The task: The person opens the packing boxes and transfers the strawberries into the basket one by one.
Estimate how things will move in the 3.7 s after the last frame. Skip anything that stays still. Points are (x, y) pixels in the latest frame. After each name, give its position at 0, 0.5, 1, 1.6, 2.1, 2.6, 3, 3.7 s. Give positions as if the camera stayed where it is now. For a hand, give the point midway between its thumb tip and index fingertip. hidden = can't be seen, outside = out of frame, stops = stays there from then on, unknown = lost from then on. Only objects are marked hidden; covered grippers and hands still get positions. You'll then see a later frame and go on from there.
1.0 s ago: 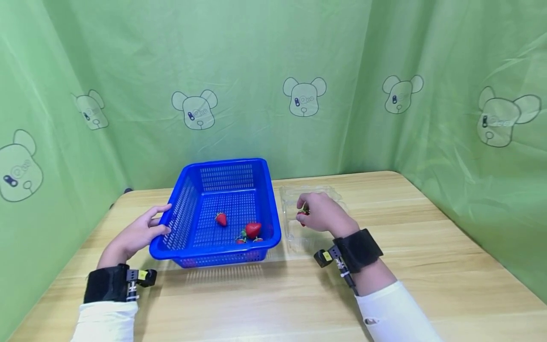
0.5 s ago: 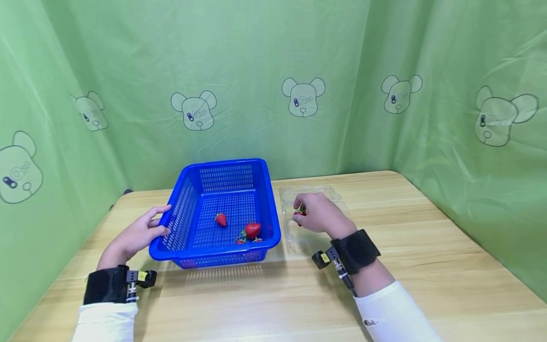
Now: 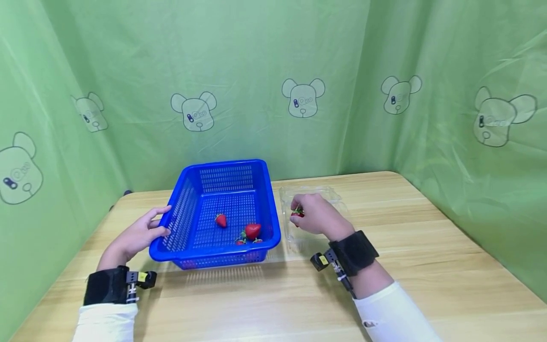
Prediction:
red strawberry with green leaves: (297, 213) (295, 214) (291, 215) (289, 216) (286, 212) (276, 207) (269, 208) (256, 220)
right hand: (305, 215) (301, 215) (298, 217) (295, 216) (291, 211) (283, 207) (276, 208) (267, 219)

